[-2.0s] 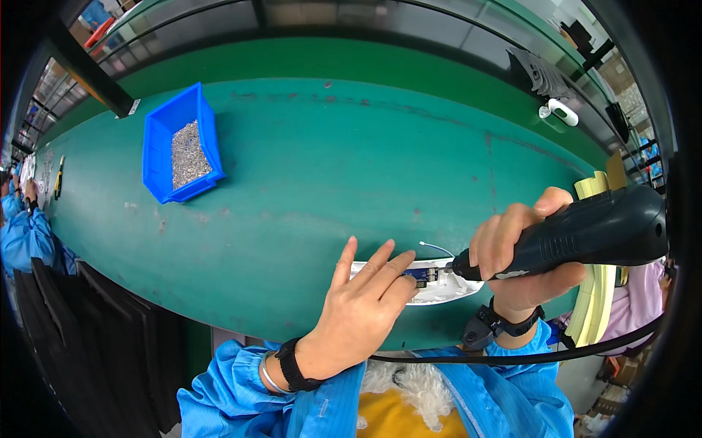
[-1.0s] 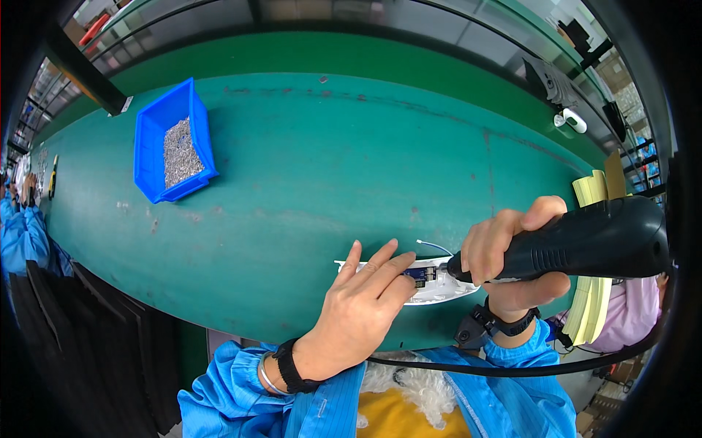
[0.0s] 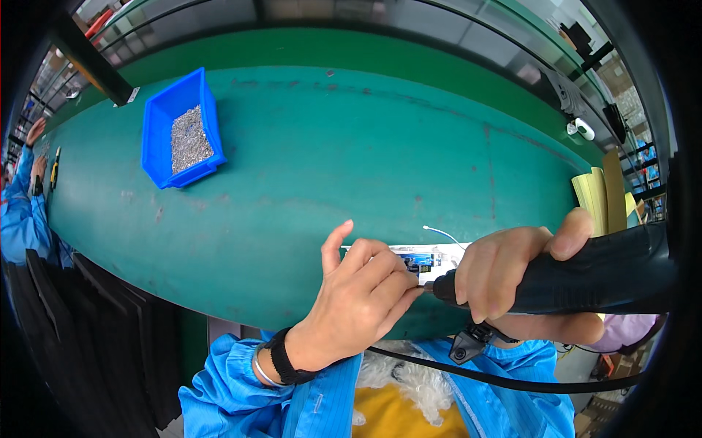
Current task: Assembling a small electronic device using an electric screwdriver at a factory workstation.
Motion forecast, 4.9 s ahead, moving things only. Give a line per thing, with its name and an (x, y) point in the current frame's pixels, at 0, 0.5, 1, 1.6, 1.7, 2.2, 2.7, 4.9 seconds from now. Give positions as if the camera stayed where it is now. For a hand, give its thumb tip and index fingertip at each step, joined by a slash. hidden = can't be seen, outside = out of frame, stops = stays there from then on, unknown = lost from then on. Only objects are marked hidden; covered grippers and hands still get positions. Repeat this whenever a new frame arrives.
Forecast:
black electric screwdriver: (562, 278) (544, 266) (543, 273) (539, 278) (538, 275) (579, 229) (519, 205) (398, 101)
white housing with circuit board: (417, 264) (413, 266) (412, 268) (415, 267) (413, 267) (407, 198) (377, 32) hidden
left hand: (407, 297)/(412, 279) (387, 295)/(390, 241) (382, 291)/(388, 240) (378, 288)/(384, 236) (377, 289)/(380, 239) (383, 220)/(383, 171) (358, 57)/(325, 19) (259, 141)/(249, 131)
right hand: (597, 338)/(566, 234) (544, 341)/(501, 222) (522, 348)/(487, 237) (496, 355)/(474, 237) (501, 354)/(472, 235) (613, 277)/(570, 176) (548, 236)/(516, 176) (497, 195)/(485, 173)

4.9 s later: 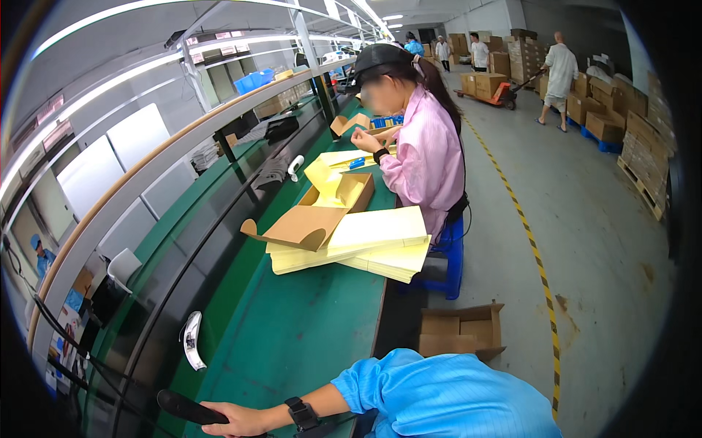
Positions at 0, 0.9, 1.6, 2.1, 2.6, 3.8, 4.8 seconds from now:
black electric screwdriver: (197, 412) (191, 414) (188, 418) (200, 398) (191, 397) stops
right hand: (206, 432)/(205, 425) (200, 436)/(196, 434) outside/(195, 433) (206, 408)/(183, 384) (235, 314)/(239, 320) stops

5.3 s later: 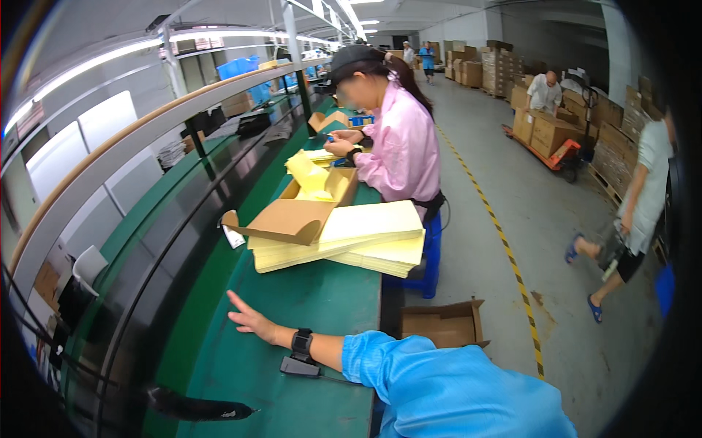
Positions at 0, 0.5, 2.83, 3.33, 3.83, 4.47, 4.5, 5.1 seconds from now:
black electric screwdriver: (201, 408) (201, 408) (201, 408) (201, 408) (201, 408) (201, 408) (201, 408) (223, 380)
right hand: (231, 315)/(231, 291) (240, 306)/(228, 327) unknown

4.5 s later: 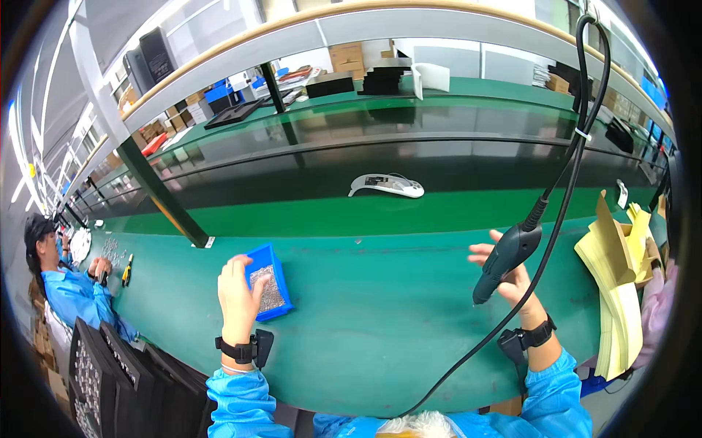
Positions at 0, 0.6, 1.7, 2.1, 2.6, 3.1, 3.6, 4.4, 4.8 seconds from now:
black electric screwdriver: (505, 258) (533, 274) (535, 307) (470, 309) (448, 307) (442, 306) (444, 307) (427, 313) (424, 315)
white housing with circuit board: (386, 185) (404, 190) (401, 355) stops
left hand: (267, 278)/(253, 266) (381, 198)/(374, 171) (266, 290)/(264, 280) (270, 294)/(267, 290) (261, 281)/(261, 276) (365, 367)/(369, 357) (385, 377)/(389, 367) stops
right hand: (505, 285)/(495, 234) (499, 307)/(506, 269) (581, 310)/(534, 257) (507, 321)/(465, 278) (486, 329)/(446, 282) (485, 326)/(442, 281) (479, 328)/(442, 282) (459, 342)/(437, 282) (459, 354)/(434, 291)

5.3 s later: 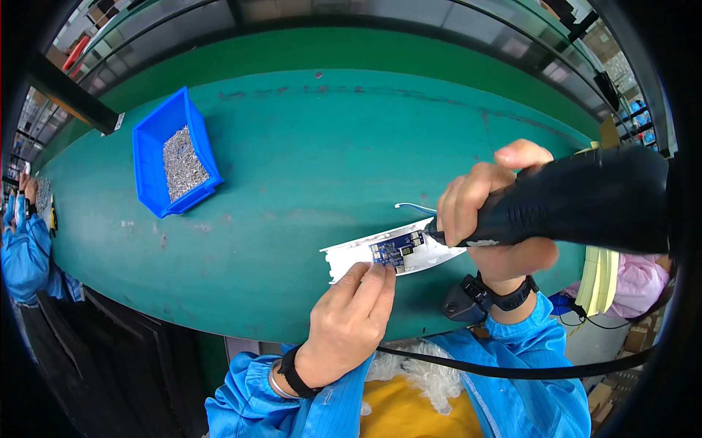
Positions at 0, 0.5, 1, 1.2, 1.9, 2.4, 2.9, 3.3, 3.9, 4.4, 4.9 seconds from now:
black electric screwdriver: (554, 206) (535, 199) (533, 197) (537, 194) (572, 246) (549, 287) (518, 252) (506, 253) (496, 270) (502, 249) (551, 250)
left hand: (377, 292)/(387, 272) (379, 296)/(387, 271) (379, 294)/(387, 272) (378, 294)/(387, 272) (398, 285)/(397, 277) (396, 290)/(388, 289) (372, 286)/(360, 231) (372, 283)/(363, 233) (365, 283)/(358, 237) (374, 289)/(364, 236) (415, 312)/(398, 286)
right hand: (557, 273)/(491, 143) (543, 266)/(478, 153) (559, 257)/(486, 150) (560, 254)/(485, 149) (628, 291)/(575, 184) (586, 363)/(531, 242) (568, 320)/(489, 190) (559, 322)/(466, 190) (528, 361)/(464, 207) (601, 304)/(530, 153) (638, 262)/(580, 161)

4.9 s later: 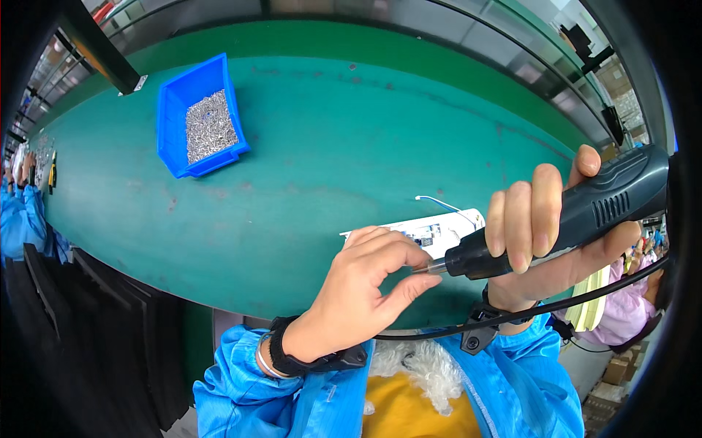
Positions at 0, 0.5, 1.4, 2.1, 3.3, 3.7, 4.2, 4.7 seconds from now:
black electric screwdriver: (565, 221) (590, 249) (556, 242) (530, 232) (512, 258) (591, 204) (596, 189) (575, 183)
white housing with circuit board: (420, 234) (420, 234) (420, 234) (405, 243) (403, 247) (417, 226) (406, 20) (447, 22)
left hand: (433, 291)/(419, 264) (411, 283)/(414, 276) (401, 274)/(393, 221) (389, 269)/(385, 220) (385, 272)/(387, 224) (387, 248)/(382, 201) (392, 52)/(364, 22) (218, 114)/(212, 108)
right hand: (634, 235)/(587, 148) (644, 284)/(620, 171) (603, 301)/(560, 168) (565, 308)/(510, 168) (512, 338)/(490, 202) (639, 246)/(604, 131) (598, 212)/(567, 164) (576, 208)/(543, 160)

